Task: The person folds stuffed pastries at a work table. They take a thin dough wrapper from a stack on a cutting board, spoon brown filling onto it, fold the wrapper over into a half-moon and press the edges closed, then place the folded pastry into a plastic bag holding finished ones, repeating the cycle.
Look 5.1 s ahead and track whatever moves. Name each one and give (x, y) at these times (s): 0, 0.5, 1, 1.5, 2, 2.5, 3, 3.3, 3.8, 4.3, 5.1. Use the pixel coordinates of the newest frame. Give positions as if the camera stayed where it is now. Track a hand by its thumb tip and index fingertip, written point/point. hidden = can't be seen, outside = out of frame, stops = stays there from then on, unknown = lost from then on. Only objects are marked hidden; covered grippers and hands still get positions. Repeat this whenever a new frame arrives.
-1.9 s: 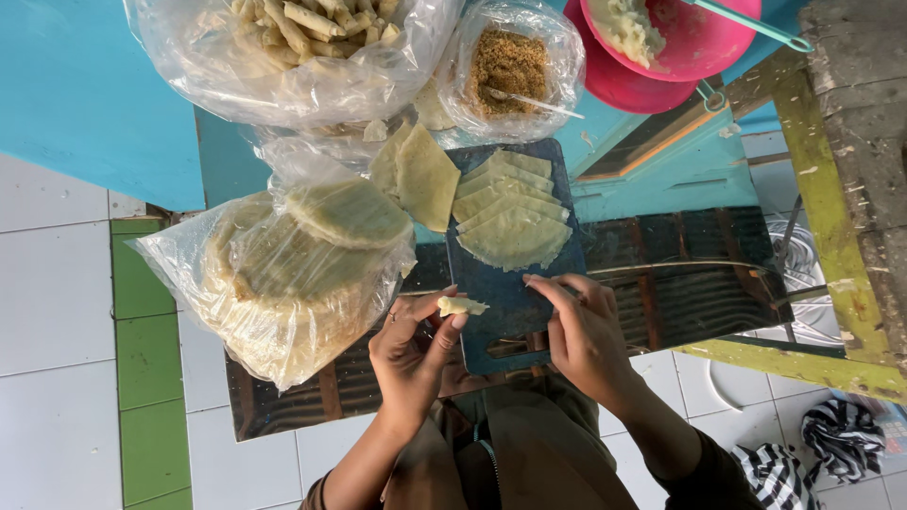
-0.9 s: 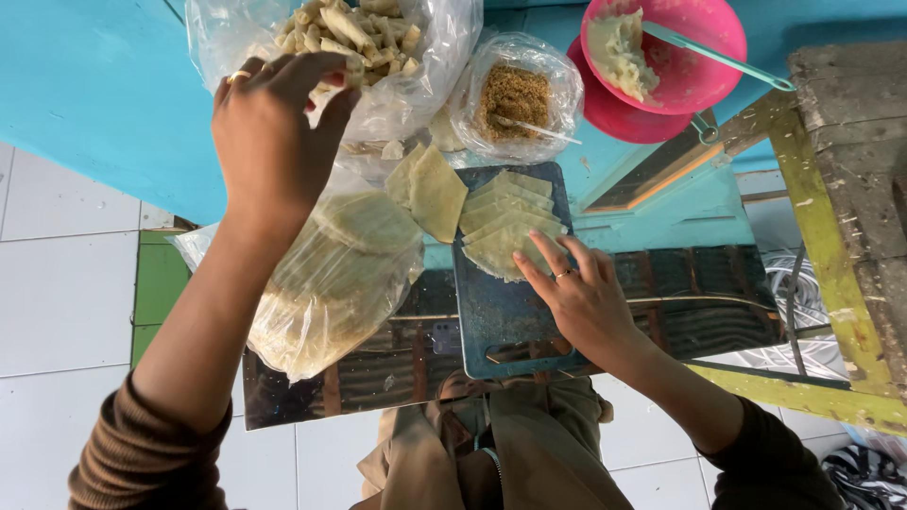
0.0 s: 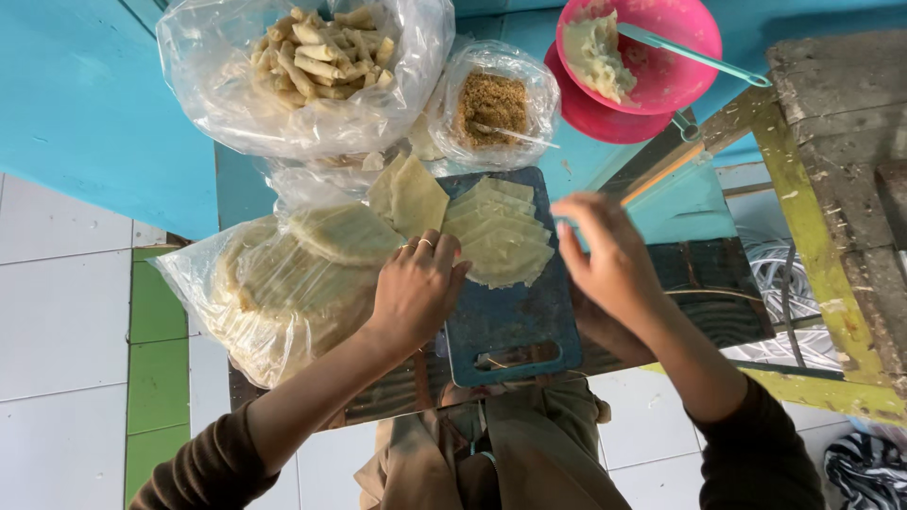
clear plastic spoon: (512, 135) (517, 123) (520, 122) (537, 124) (527, 127) (549, 243) (541, 267) (543, 274) (541, 281) (548, 275) (521, 129)
left hand: (467, 264)/(454, 254) (480, 264)/(473, 254) (486, 268)/(478, 255) (481, 271)/(485, 249) (484, 273)/(482, 248) (506, 300)/(492, 239) (504, 286)/(489, 233) (502, 287)/(490, 234) (487, 278)/(483, 234) stops
right hand: (559, 231)/(560, 210) (546, 116)/(549, 110) (543, 116)/(539, 109) (568, 119)/(566, 110) (561, 126)/(560, 115) (611, 251)/(608, 237) (595, 287)/(598, 277) (593, 305)/(593, 299) (587, 314)/(584, 308) (603, 305)/(603, 299) (558, 142)/(555, 100)

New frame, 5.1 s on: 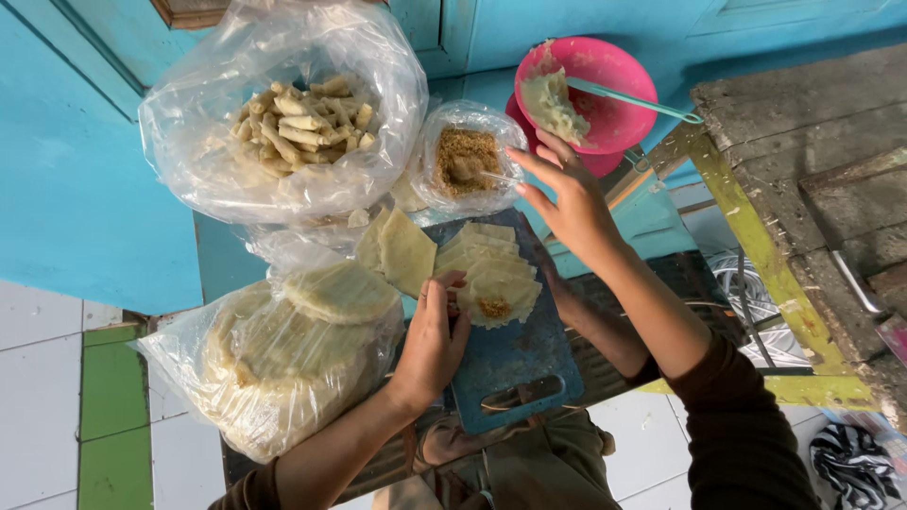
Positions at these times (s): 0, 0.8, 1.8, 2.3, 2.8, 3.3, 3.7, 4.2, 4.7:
left hand: (467, 315)/(461, 275) (454, 333)/(451, 288) (467, 339)/(468, 298) (475, 326)/(481, 312) (473, 325)/(482, 309) (467, 296)/(468, 288) (481, 298)/(472, 285) (480, 314)/(475, 299) (477, 308)/(470, 301)
right hand: (521, 186)/(514, 149) (567, 322)/(553, 280) (518, 313)/(532, 289) (502, 316)/(503, 298) (504, 322)/(489, 305) (490, 297)/(488, 288) (494, 291)/(500, 273) (503, 316)/(500, 301) (499, 301)/(499, 294)

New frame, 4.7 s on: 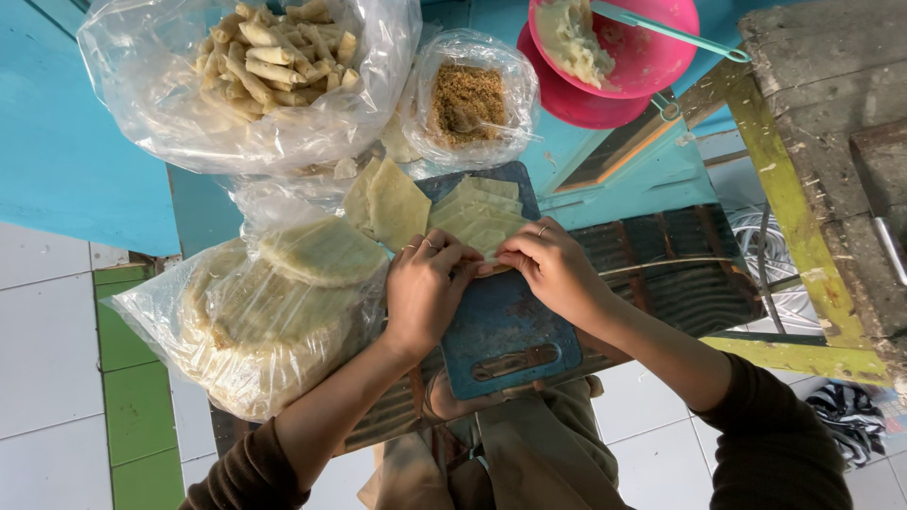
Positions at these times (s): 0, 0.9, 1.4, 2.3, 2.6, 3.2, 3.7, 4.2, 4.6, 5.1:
clear plastic spoon: (500, 127) (500, 127) (500, 127) (500, 127) (500, 127) (499, 122) (498, 119) (486, 116) (492, 106) (525, 222)
thin dough wrapper: (490, 264) (491, 253) (486, 246) (487, 227) (535, 224) outside hidden hidden hidden hidden
thin dough wrapper: hidden hidden hidden (489, 245) (489, 245) (489, 245) (504, 234) (483, 262) (480, 263) (484, 269)
left hand: (480, 265)/(472, 258) (474, 250)/(468, 248) (475, 248)/(473, 243) (471, 254)/(455, 239) (471, 252)/(450, 242) (473, 236)/(466, 219) (503, 221)/(497, 198) (444, 260)/(428, 234) (452, 272)/(432, 242) (479, 294)/(443, 250)
right hand: (504, 258)/(505, 251) (502, 252)/(501, 241) (504, 249)/(503, 235) (532, 241)/(500, 214) (554, 229)/(542, 207) (418, 29)/outside (509, 123)/(514, 89) (494, 112)/(497, 101) (502, 96)/(508, 87) (571, 221)/(567, 215)

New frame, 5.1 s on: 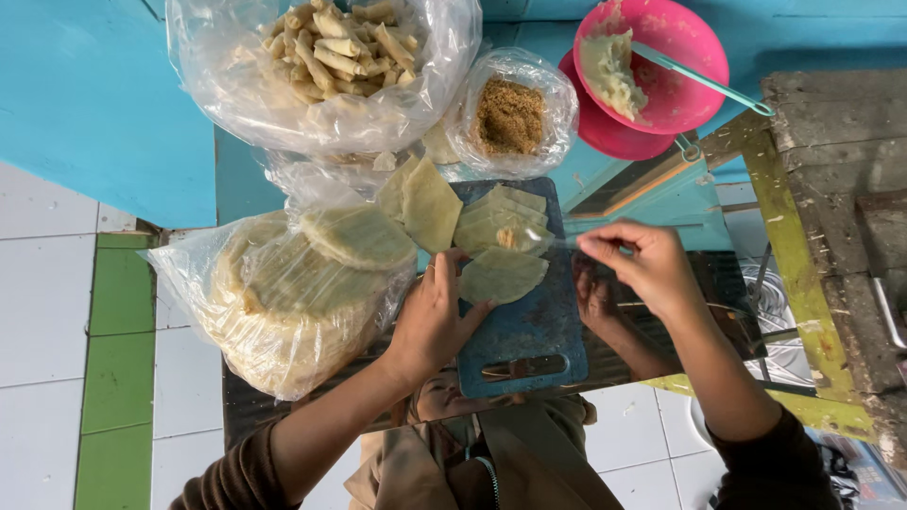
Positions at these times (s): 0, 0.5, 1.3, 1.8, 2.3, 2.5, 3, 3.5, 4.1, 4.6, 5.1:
clear plastic spoon: (543, 241) (530, 289) (551, 140) (535, 144) (544, 146) (543, 146) (544, 229) (534, 289) (548, 275) (561, 285) (542, 146)
left hand: (491, 304)/(462, 257) (500, 308)/(462, 257) (468, 288)/(460, 258) (470, 292)/(462, 260) (472, 294)/(456, 259) (474, 294)/(456, 259) (498, 318)/(462, 259) (490, 311)/(461, 260) (470, 287)/(461, 258) (511, 314)/(477, 253) (471, 286)/(465, 256)
right hand: (587, 246)/(583, 240) (570, 299)/(572, 290) (590, 159)/(596, 152) (564, 146)/(569, 140) (574, 155)/(580, 146) (577, 156)/(581, 148) (591, 237)/(589, 231) (574, 298)/(574, 293) (592, 281)/(593, 271) (612, 281)/(614, 273) (559, 161)/(571, 135)

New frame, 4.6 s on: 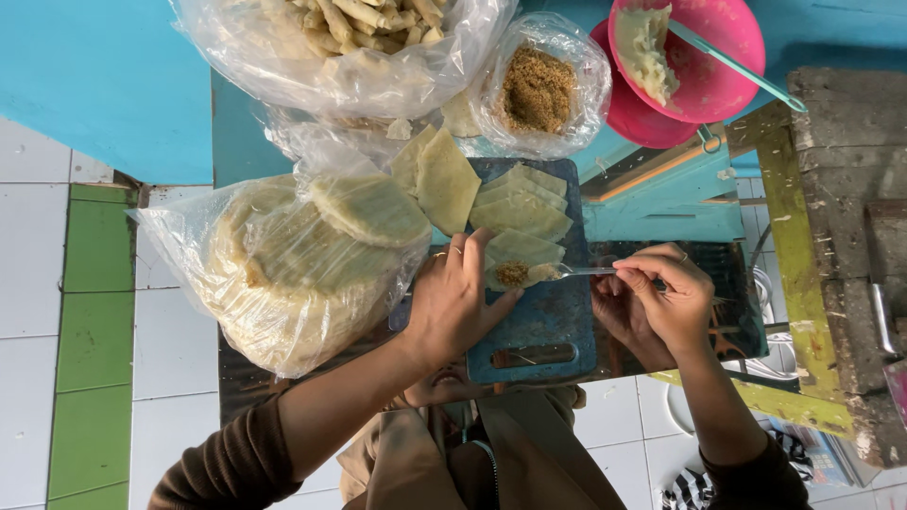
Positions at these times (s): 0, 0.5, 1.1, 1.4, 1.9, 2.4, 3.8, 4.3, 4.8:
clear plastic spoon: (571, 271) (569, 124) stops
left hand: (516, 296)/(486, 232) (476, 266)/(472, 235) (487, 302)/(491, 254) (483, 303)/(496, 262) (485, 299)/(503, 263) (485, 295)/(497, 257) (490, 258)/(477, 249) (493, 262)/(488, 254) (496, 286)/(493, 278)
right hand: (619, 269)/(622, 261) (578, 141)/(594, 114) (539, 266)/(555, 248) (539, 264)/(554, 254) (530, 276)/(541, 249) (509, 304)/(510, 281) (512, 257)/(525, 246) (515, 263)/(516, 255) (519, 283)/(520, 271)

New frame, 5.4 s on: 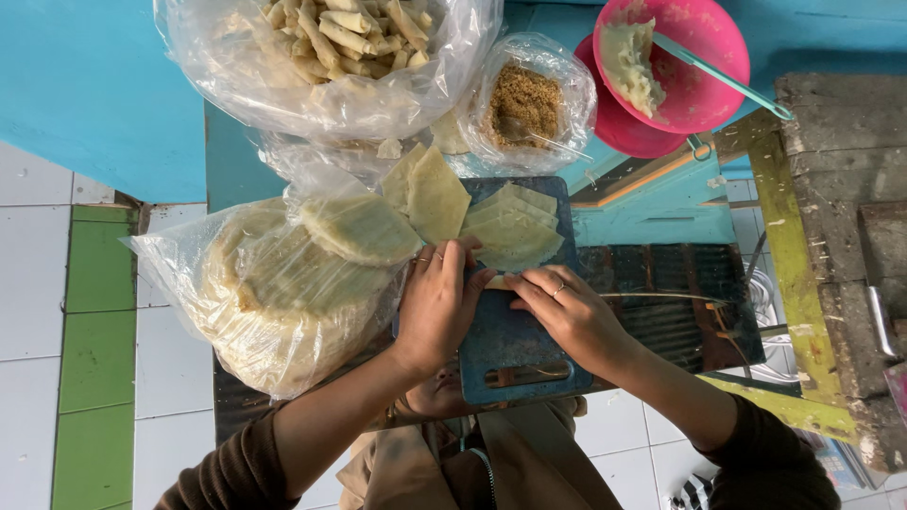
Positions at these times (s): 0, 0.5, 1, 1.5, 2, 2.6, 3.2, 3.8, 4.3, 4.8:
clear plastic spoon: (551, 144) (551, 144) (545, 138) (540, 134) (537, 120) (535, 117) (529, 132) (562, 188) (541, 282) (544, 296)
thin dough wrapper: (500, 282) (518, 244) hidden hidden hidden hidden hidden hidden hidden hidden
thin dough wrapper: (513, 241) (513, 241) (513, 241) (513, 241) (533, 235) (516, 270) stops
left hand: (490, 274)/(475, 251) (510, 299)/(485, 229) (481, 233)/(482, 222) (472, 226)/(463, 219) (532, 226)/(529, 211) (479, 268)/(468, 235) (490, 276)/(479, 246) (508, 312)/(481, 253) (510, 303)/(479, 250) (514, 300)/(483, 252)
right hand: (525, 300)/(511, 278) (545, 249)/(538, 226) (515, 53)/(517, 38) (556, 140)/(561, 120) (552, 116)/(555, 107) (559, 106)/(560, 101) (548, 123)/(546, 120) (613, 195)/(606, 189) (577, 296)/(581, 283) (591, 324)/(583, 314)

